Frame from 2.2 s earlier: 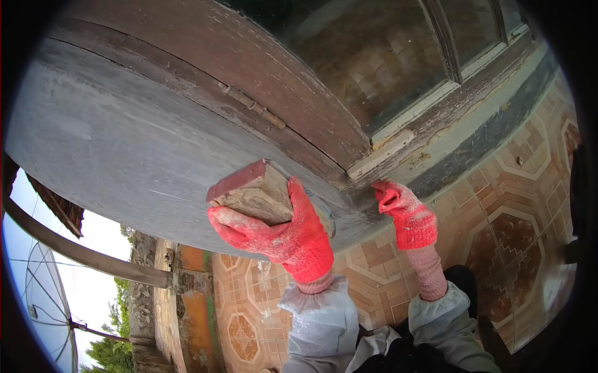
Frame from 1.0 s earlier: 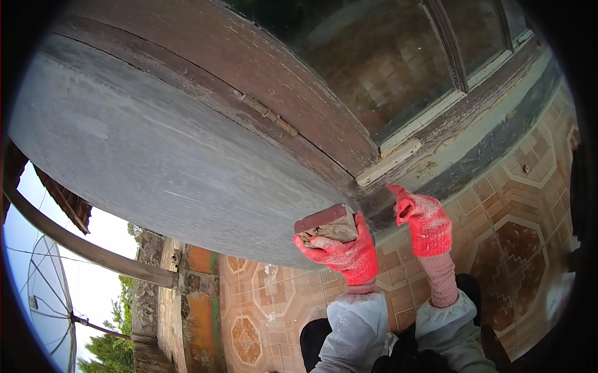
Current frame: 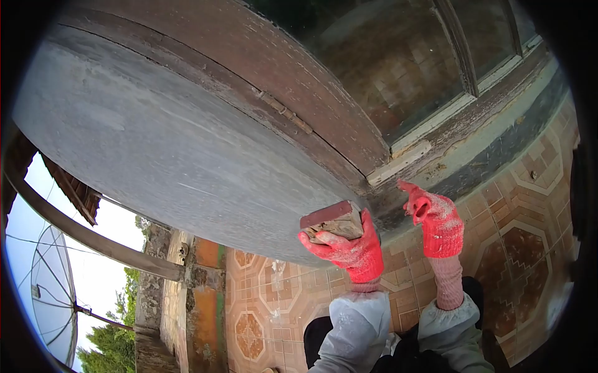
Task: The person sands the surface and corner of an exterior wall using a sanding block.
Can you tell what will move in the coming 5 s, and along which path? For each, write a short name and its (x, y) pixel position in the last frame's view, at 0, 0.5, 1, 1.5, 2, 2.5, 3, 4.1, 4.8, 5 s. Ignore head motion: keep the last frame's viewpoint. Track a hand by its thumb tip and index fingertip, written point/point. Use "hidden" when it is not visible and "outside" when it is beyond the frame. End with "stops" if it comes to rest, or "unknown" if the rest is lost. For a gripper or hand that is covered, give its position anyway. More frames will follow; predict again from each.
wooden sanding block: (334, 224) (337, 223) (321, 211) (314, 205) (301, 200) (281, 188) (282, 189) (339, 229) (358, 239) (340, 236)
left hand: (352, 211)/(301, 234) (361, 211)/(312, 233) (346, 199)/(295, 222) (338, 194)/(283, 214) (326, 190)/(261, 209) (317, 177)/(236, 199) (307, 174)/(226, 205) (360, 218)/(312, 245) (373, 230)/(329, 249) (362, 225)/(310, 245)
right hand: (416, 212)/(411, 201) (418, 214)/(412, 197) (416, 213)/(414, 202) (419, 212)/(415, 200) (417, 212)/(414, 199) (416, 211)/(413, 198) (418, 212)/(415, 193) (414, 209)/(414, 206) (423, 184)/(422, 172) (409, 198)/(405, 178)

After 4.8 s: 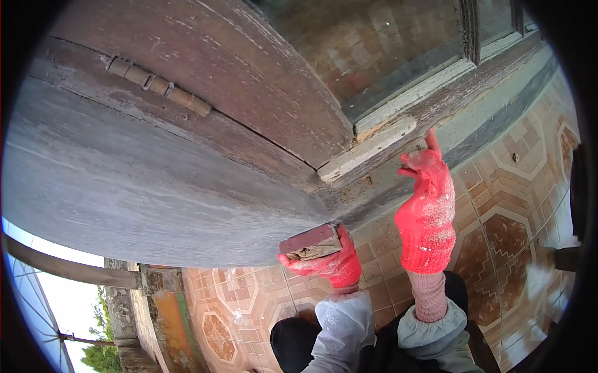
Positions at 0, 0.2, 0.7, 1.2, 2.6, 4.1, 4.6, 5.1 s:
wooden sanding block: (313, 243) (288, 246) (255, 261) (246, 265) (315, 88) (356, 189) (282, 247) (264, 262)
left hand: (331, 228)/(277, 263) (317, 226)/(250, 263) (328, 233)/(262, 275) (270, 279)/(225, 294) (280, 295)/(257, 292) (275, 292)/(251, 288) (272, 291)/(245, 289) (270, 292)/(246, 291)
right hand: (401, 176)/(400, 160) (382, 197)/(377, 170) (258, 269)/(289, 283) (235, 257)/(261, 241) (345, 189)/(331, 168) (344, 231)/(359, 211) (280, 253)/(294, 248) (251, 266)/(272, 236)

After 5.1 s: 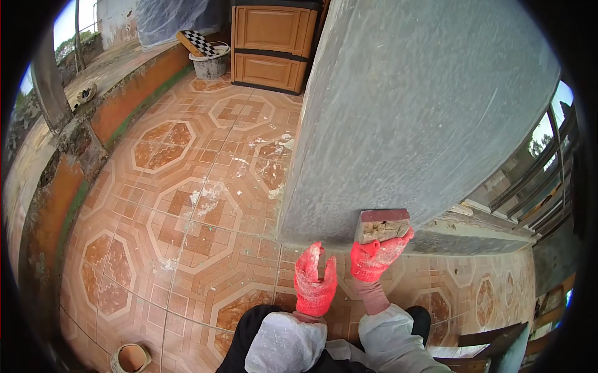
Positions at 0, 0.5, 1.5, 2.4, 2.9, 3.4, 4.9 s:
wooden sanding block: (382, 228) (378, 223) (343, 234) (426, 130) (426, 110) (359, 186) (362, 171)
left hand: (329, 261)/(319, 247) (324, 259)/(314, 243) (301, 254)/(278, 240) (303, 251)/(281, 236) (313, 251)/(292, 238) (361, 198)/(329, 190) (366, 197)/(359, 179)
right hand: (375, 224)/(414, 213) (390, 217)/(414, 208) (341, 232)/(382, 225) (394, 195)/(396, 176) (392, 186)/(393, 168) (379, 216)/(383, 199) (433, 147)/(426, 118)

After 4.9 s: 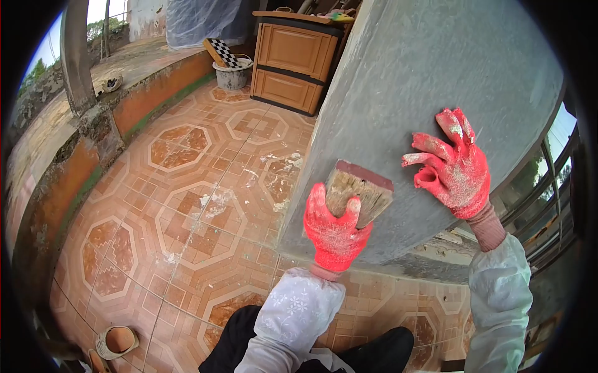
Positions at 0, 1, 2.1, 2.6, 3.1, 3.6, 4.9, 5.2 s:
wooden sanding block: (358, 193) (381, 138) (331, 178) (328, 188) (340, 158) (373, 180) (345, 175) (338, 208)
left hand: (360, 216)/(353, 199) (384, 175)/(384, 136) (348, 188)/(331, 153) (341, 201)/(324, 179) (355, 175)/(335, 144) (392, 192)/(342, 143) (358, 189)/(336, 159) (348, 212)/(332, 201)
right hand: (419, 177)/(413, 152) (426, 173)/(429, 148) (419, 176)/(417, 160) (416, 171)/(413, 157) (473, 154)/(478, 136) (528, 142)/(510, 134) (462, 152)/(467, 149) (454, 157)/(464, 147)

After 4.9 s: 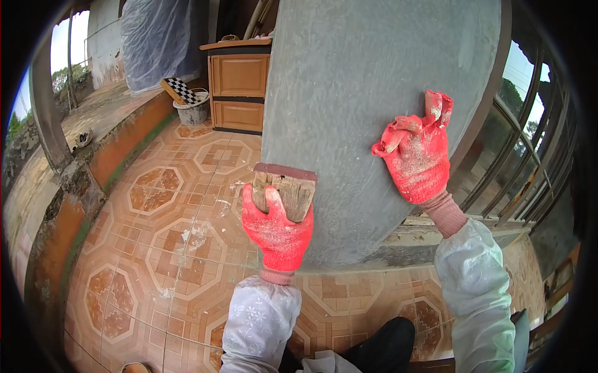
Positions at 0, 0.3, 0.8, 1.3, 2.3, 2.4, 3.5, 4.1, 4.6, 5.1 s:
wooden sanding block: (284, 191) (288, 221) (280, 214) (278, 185) (279, 197) (277, 216) (287, 179) (259, 130) (272, 220) (285, 234)
left hand: (303, 200)/(268, 181) (303, 222)/(276, 216) (297, 216)/(263, 205) (298, 194)/(262, 179) (299, 203)/(271, 190) (296, 213)/(264, 201) (303, 188)/(276, 161) (287, 154)/(249, 122) (287, 228)/(260, 224) (292, 245)/(266, 238)
right hand: (391, 141)/(392, 137) (384, 148)/(389, 136) (379, 151)/(388, 132) (384, 148)/(389, 128) (392, 139)/(402, 100) (374, 157)/(383, 115) (367, 159)/(372, 115) (369, 161)/(372, 130) (373, 160)/(375, 148) (380, 155)/(384, 141)

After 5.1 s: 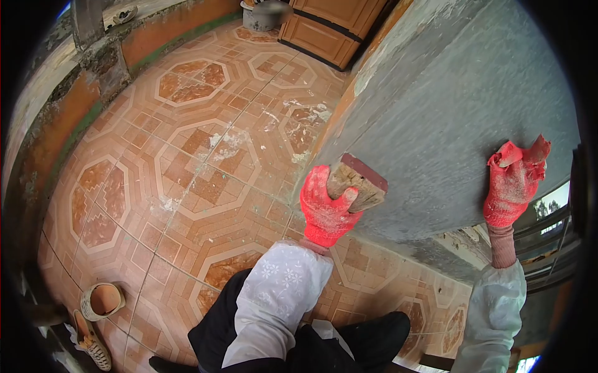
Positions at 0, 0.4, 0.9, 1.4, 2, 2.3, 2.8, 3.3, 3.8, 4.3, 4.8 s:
wooden sanding block: (356, 184) (363, 184) (325, 197) (321, 197) (366, 180) (324, 193) (349, 176) (364, 171) (350, 166) (354, 172) (435, 79)
left hand: (354, 199)/(336, 180) (368, 201)/(356, 184) (349, 208)/(329, 196) (346, 202)/(317, 191) (374, 197)/(356, 175) (351, 200)/(326, 189) (359, 189)/(328, 168) (367, 189)/(344, 171) (361, 183)/(335, 163) (359, 188)/(337, 168) (438, 116)/(429, 55)

